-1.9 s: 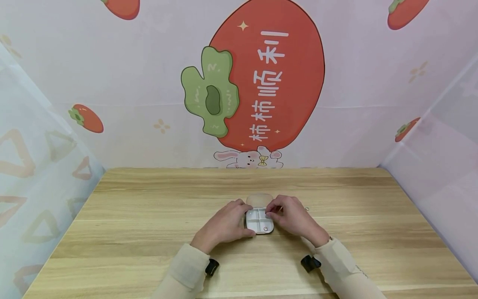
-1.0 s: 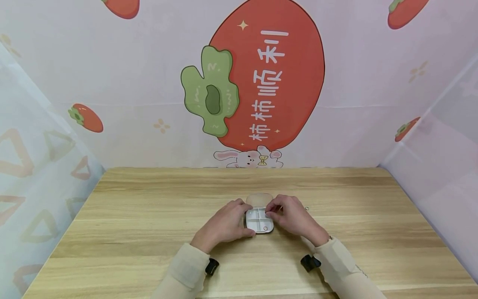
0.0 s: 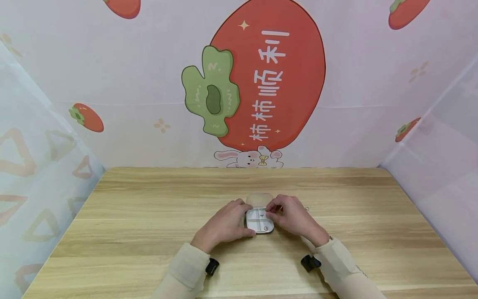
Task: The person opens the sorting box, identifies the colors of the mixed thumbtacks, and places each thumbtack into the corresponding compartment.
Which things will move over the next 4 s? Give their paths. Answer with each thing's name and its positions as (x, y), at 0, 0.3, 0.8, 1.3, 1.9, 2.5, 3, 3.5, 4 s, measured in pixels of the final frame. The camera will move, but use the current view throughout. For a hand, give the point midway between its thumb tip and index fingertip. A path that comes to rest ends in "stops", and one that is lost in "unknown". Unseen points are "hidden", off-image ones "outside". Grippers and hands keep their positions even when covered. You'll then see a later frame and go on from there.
right hand: (264, 215) (265, 215) (265, 214) (265, 214) (266, 213) (266, 214) (266, 213) (269, 212) (279, 206)

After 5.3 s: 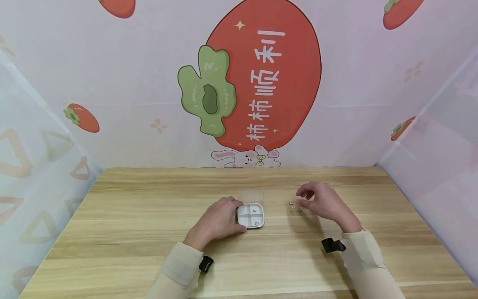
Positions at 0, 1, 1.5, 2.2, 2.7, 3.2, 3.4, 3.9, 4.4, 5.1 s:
dark-rimmed round thumbtack: hidden hidden hidden hidden hidden (304, 208) (303, 205) (296, 201) (290, 200) (280, 203)
right hand: (294, 201) (302, 206) (301, 209) (302, 210) (303, 210) (303, 208) (302, 206) (296, 203) (290, 202) (279, 206)

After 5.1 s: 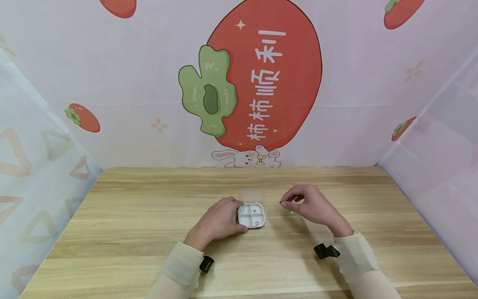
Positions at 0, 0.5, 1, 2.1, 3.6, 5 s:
dark-rimmed round thumbtack: (280, 203) (272, 209) (262, 218) (253, 221) stops
right hand: (279, 206) (271, 212) (260, 221) (251, 225) stops

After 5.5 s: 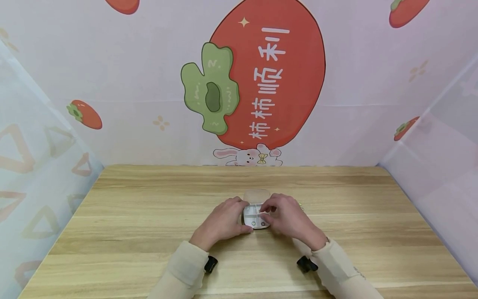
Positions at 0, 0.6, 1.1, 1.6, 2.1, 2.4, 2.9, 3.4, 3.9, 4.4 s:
right hand: (258, 217) (266, 211) (279, 202) (286, 199) (291, 202) (293, 206) (295, 209) (293, 212) stops

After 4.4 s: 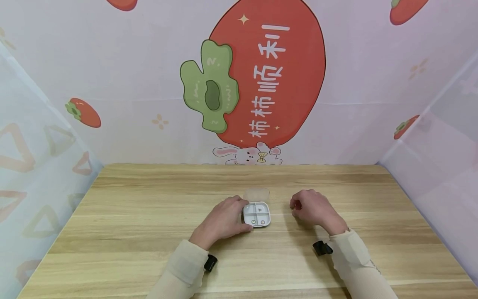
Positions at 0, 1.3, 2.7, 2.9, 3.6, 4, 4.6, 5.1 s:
gold thumbtack: hidden (293, 209) (283, 208) (280, 207) (274, 205) (266, 208) (262, 210) (259, 212)
right hand: (291, 212) (295, 211) (283, 209) (281, 209) (272, 208) (264, 212) (260, 213) (256, 215)

